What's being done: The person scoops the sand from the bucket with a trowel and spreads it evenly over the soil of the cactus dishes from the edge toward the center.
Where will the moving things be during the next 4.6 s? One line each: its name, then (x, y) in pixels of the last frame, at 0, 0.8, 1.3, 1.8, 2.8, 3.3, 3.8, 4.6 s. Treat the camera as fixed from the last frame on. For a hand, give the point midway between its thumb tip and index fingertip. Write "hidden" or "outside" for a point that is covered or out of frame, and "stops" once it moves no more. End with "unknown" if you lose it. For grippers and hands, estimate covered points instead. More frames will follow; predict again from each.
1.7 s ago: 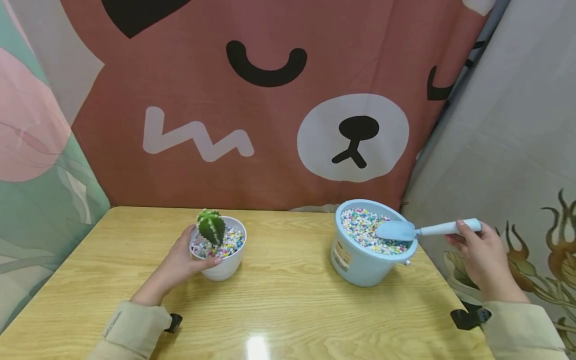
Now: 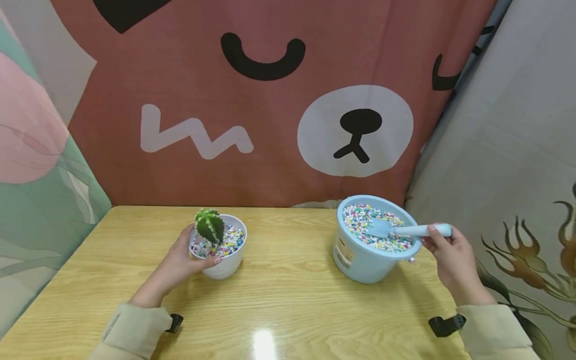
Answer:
light blue trowel: (401, 230) (400, 225) (401, 221) (373, 209) (325, 203) (305, 206) (291, 208) (280, 214)
right hand: (432, 226) (442, 229) (442, 224) (414, 208) (363, 196) (342, 197) (326, 197) (312, 203)

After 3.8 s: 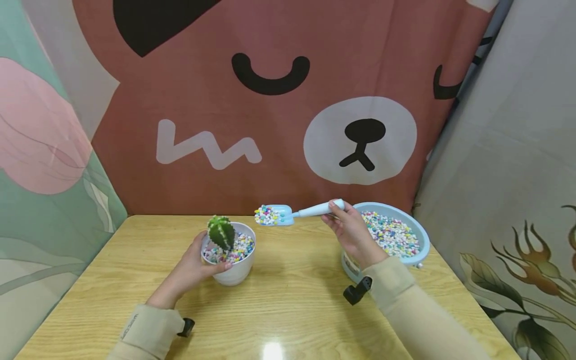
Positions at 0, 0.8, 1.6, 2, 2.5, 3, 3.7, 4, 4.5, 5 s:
light blue trowel: (298, 214) (287, 220) (282, 223) (281, 223) stops
right hand: (332, 203) (318, 209) (313, 211) (313, 211) (312, 211) (310, 211) (308, 210) (307, 210) stops

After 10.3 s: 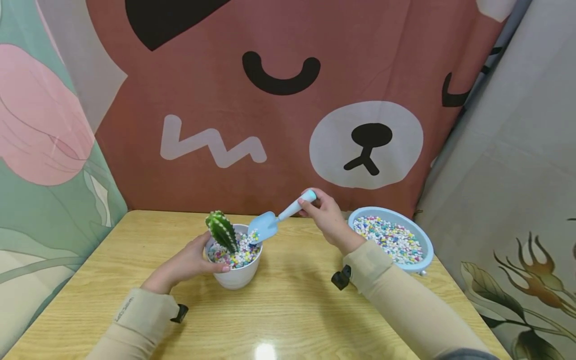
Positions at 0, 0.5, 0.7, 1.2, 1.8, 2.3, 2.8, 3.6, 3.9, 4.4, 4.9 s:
light blue trowel: (280, 217) (278, 218) (278, 218) (278, 217) (277, 215) (277, 215) (284, 212) (324, 210) (350, 212) (395, 221) (416, 232)
right hand: (302, 199) (301, 200) (300, 199) (300, 199) (298, 197) (299, 196) (312, 196) (360, 200) (388, 205) (437, 219) (459, 233)

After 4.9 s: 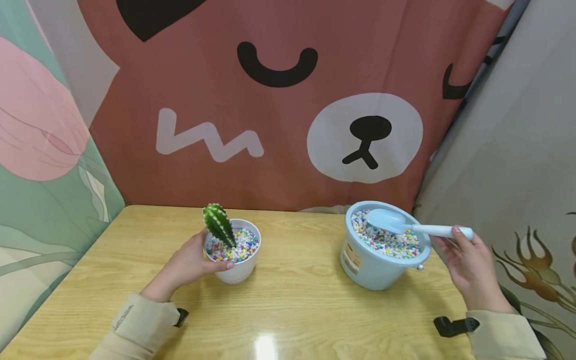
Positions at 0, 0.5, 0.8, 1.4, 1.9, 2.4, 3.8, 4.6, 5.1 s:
light blue trowel: (414, 227) (427, 232) (434, 234) (434, 237) (418, 234) (404, 234) (411, 234) (397, 229) (387, 223)
right hand: (457, 228) (471, 232) (477, 233) (471, 229) (450, 228) (435, 232) (450, 237) (437, 230) (426, 222)

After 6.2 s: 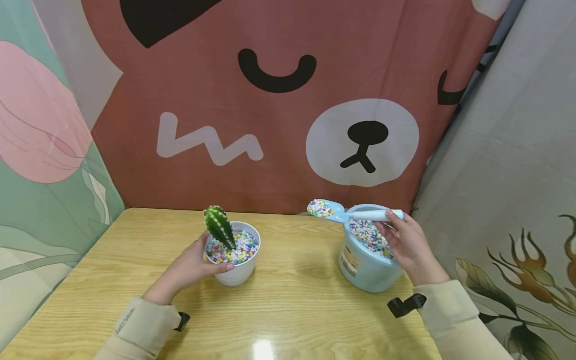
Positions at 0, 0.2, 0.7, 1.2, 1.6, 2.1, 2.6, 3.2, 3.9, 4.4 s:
light blue trowel: (352, 215) (346, 213) (332, 213) (318, 212) (311, 213) (306, 215) (301, 217) (297, 218) (290, 221) (289, 223)
right hand: (390, 210) (384, 208) (369, 206) (353, 204) (346, 205) (340, 207) (335, 208) (330, 207) (323, 210) (321, 213)

